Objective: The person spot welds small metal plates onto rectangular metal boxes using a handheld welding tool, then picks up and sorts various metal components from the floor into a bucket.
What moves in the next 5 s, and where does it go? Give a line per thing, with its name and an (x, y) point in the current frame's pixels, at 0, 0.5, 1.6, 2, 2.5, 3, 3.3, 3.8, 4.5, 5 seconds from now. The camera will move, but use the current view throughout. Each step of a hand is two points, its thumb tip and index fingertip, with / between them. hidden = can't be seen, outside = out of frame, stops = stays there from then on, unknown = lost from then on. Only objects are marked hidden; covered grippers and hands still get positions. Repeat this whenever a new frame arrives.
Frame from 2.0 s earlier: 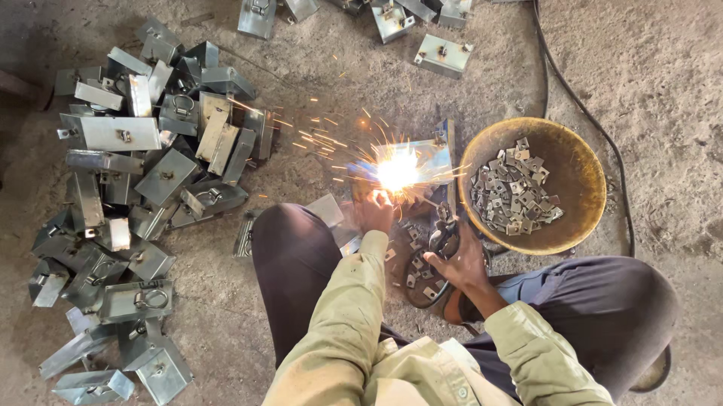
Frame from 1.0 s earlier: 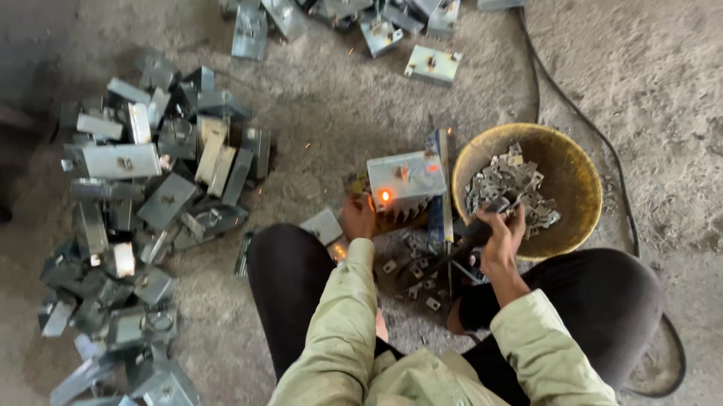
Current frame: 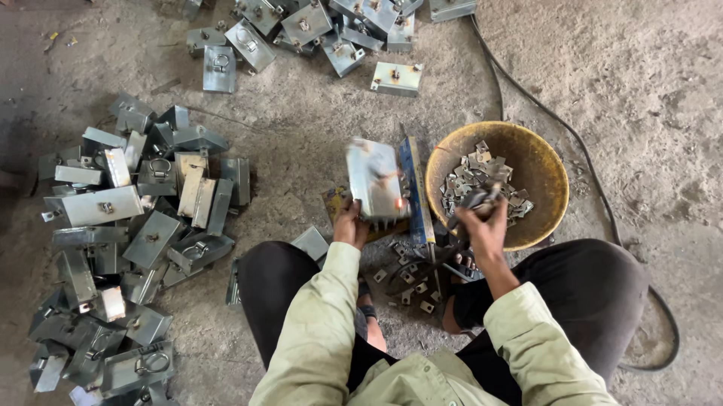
handheld welding electrode holder: (477, 208) (433, 228) (425, 231) (424, 230) (487, 219) (476, 207) (474, 219) (477, 210) (473, 212) (499, 198)
rectangular metal box: (375, 178) (352, 179) (350, 173) (351, 175) (355, 177) outside hidden hidden hidden hidden
rectangular metal box with ring: (234, 283) (234, 283) (234, 283) (234, 283) (234, 283) (234, 283) (234, 283) (234, 283) (240, 269) (300, 108)
left hand: (359, 203)/(357, 192) (351, 205)/(348, 201) (368, 210)/(360, 204) (365, 209)/(355, 202) (367, 200)/(361, 190) (251, 47)/(230, 33) (232, 285)/(240, 282) (259, 340)/(254, 332) (239, 261)/(238, 256) (285, 143)/(275, 134)
right hand: (461, 211)/(483, 194) (424, 253)/(442, 206) (417, 255)/(430, 211) (418, 253)/(432, 210) (479, 218)/(494, 197) (459, 220)/(484, 191) (464, 220)/(476, 206) (469, 206)/(477, 189) (469, 210)/(478, 192) (495, 201)/(510, 178)

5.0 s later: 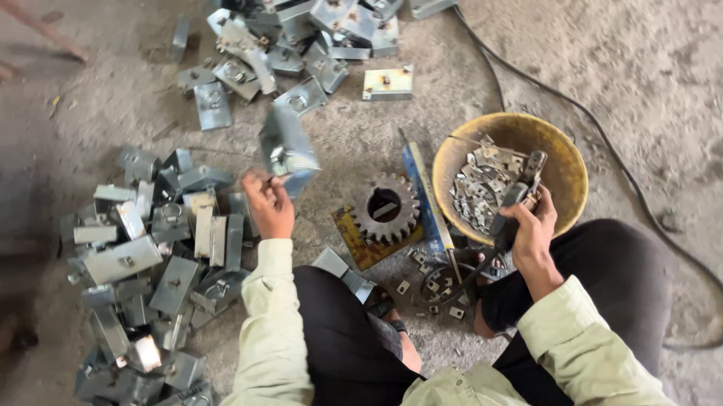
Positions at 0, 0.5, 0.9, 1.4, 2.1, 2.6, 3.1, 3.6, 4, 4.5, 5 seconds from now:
handheld welding electrode holder: (514, 205) (541, 198) (545, 199) (544, 202) (536, 195) (563, 196) (575, 197) (545, 195) (454, 223) (410, 236) (421, 232)
rectangular metal box with ring: (288, 149) (418, 140) (411, 141) (410, 150) (382, 186) (386, 188) (384, 196) stops
small metal plate with hole: hidden hidden hidden hidden hidden hidden hidden (448, 196) (353, 259) hidden hidden
left hand: (281, 181)/(269, 174) (406, 187)/(407, 159) (402, 172)/(419, 158) (394, 182)/(391, 180) (353, 204)/(362, 193) (399, 203)/(390, 190) (466, 196)/(470, 182) (454, 198)/(450, 192) (353, 257)/(351, 250) (339, 249)/(338, 247) (346, 244)/(344, 234)
right hand: (510, 210)/(522, 182) (536, 203)/(544, 182) (541, 205)/(547, 185) (541, 208)/(546, 191) (530, 203)/(536, 191) (559, 199)/(564, 185) (571, 204)/(572, 189) (543, 198)/(546, 186) (443, 233)/(456, 209) (405, 264)/(417, 222) (411, 258)/(427, 215)

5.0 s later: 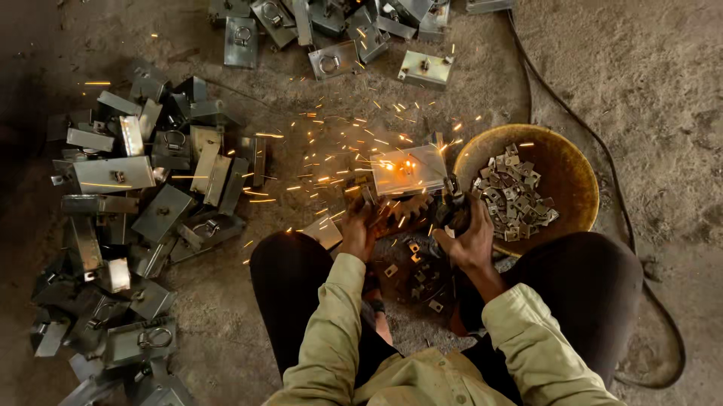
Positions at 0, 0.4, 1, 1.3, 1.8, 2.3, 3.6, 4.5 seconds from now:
handheld welding electrode holder: (453, 206) (444, 212) (447, 229) (445, 230) (444, 231) (441, 233) (473, 220) (487, 212)
rectangular metal box with ring: (408, 170) (408, 170) (408, 170) (408, 170) (408, 170) (408, 170) (408, 170) (402, 191)
small metal plate with hole: hidden hidden (387, 197) (388, 197) (388, 196) hidden (392, 202) (435, 207)
left hand: (368, 205)/(367, 195) (382, 201)/(379, 203) (384, 201)/(379, 200) (385, 201)/(379, 200) (384, 201)/(381, 201) (387, 208)/(371, 200) (368, 189)/(357, 187) (396, 216)/(393, 208)
right hand: (437, 230)/(464, 192) (437, 239)/(464, 199) (428, 254)/(456, 215) (428, 255)/(454, 216) (426, 255)/(451, 216) (426, 253)/(442, 220) (453, 236)/(477, 210) (468, 220)/(498, 203)

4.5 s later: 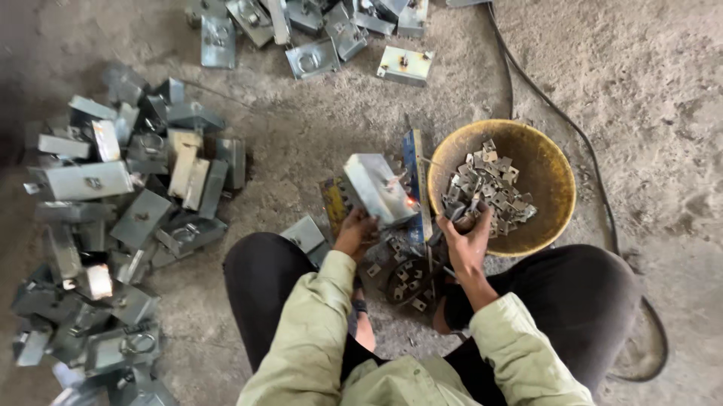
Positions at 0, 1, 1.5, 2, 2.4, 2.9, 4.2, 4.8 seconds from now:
handheld welding electrode holder: (461, 211) (424, 223) (417, 225) (420, 222) (449, 208) (471, 203) (447, 196) (444, 187)
rectangular metal box with ring: (380, 189) (351, 168) (347, 165) (350, 165) (349, 166) (367, 168) (377, 169) (378, 174)
small metal plate with hole: (412, 205) (390, 175) hidden hidden hidden (395, 139) (404, 141) (398, 143)
left hand: (374, 215)/(371, 207) (351, 202)/(347, 191) (354, 201)/(351, 192) (348, 198)/(344, 191) (353, 198)/(353, 196) (390, 190)/(381, 193) (365, 212)/(360, 187) (355, 208)/(345, 190)
right hand: (442, 220)/(473, 201) (411, 243)/(430, 203) (405, 243)/(421, 206) (408, 240)/(424, 203) (427, 220)/(459, 191) (447, 209)/(483, 188) (432, 201)/(460, 180) (419, 196)/(457, 176)

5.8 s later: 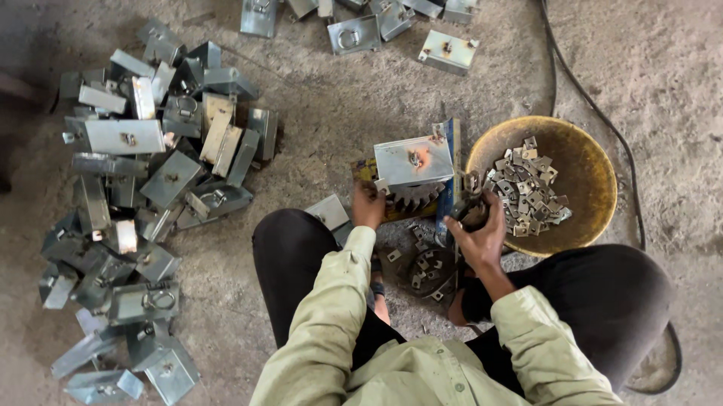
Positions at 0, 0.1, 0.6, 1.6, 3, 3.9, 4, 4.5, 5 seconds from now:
handheld welding electrode holder: (472, 205) (464, 211) (450, 223) (444, 226) (490, 211) (500, 215) (499, 210) (498, 202) (470, 205)
rectangular metal box with ring: (413, 161) (413, 161) (413, 161) (413, 161) (413, 161) (417, 163) (420, 164) (401, 156) (395, 151)
small metal plate with hole: (438, 131) (438, 131) (438, 131) (438, 131) (438, 131) (416, 121) (413, 123) hidden hidden
small metal plate with hole: (382, 185) (383, 185) (394, 192) hidden hidden (420, 202) (433, 202) (438, 165) (432, 171)
left hand: (383, 191)/(374, 187) (384, 192)/(373, 187) (391, 194)/(388, 194) (392, 194)/(393, 199) (392, 197)/(390, 200) (373, 166)/(381, 177) (378, 177)/(388, 185) (388, 186)/(389, 179) (391, 185)/(388, 179)
right hand: (447, 220)/(485, 192) (443, 226)/(478, 197) (429, 237)/(459, 204) (427, 242)/(452, 211) (471, 214)/(486, 193) (508, 199)/(522, 191) (505, 201)/(520, 192) (478, 210)/(516, 186) (451, 222)/(490, 188)

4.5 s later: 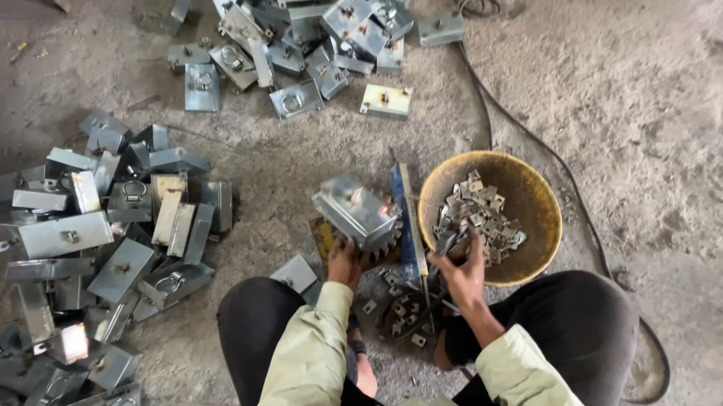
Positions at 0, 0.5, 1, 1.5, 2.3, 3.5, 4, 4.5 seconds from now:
handheld welding electrode holder: (452, 241) (426, 250) (423, 255) (414, 266) (415, 260) (463, 234) (455, 246) (461, 229)
rectangular metal box with ring: (355, 211) (350, 206) (348, 214) (347, 208) (348, 209) (318, 56) hidden hidden
left hand: (351, 239)/(351, 231) (354, 237)/(350, 231) (350, 242)/(347, 235) (354, 245)/(348, 236) (352, 243)/(350, 235) (285, 104)/(293, 105) (244, 351)/(227, 350) outside
right hand: (435, 253)/(466, 223) (412, 269)/(441, 231) (409, 279)/(433, 235) (407, 285)/(424, 243) (406, 280)/(425, 236) (446, 241)/(477, 219) (447, 240)/(473, 216) (448, 222)/(472, 197)

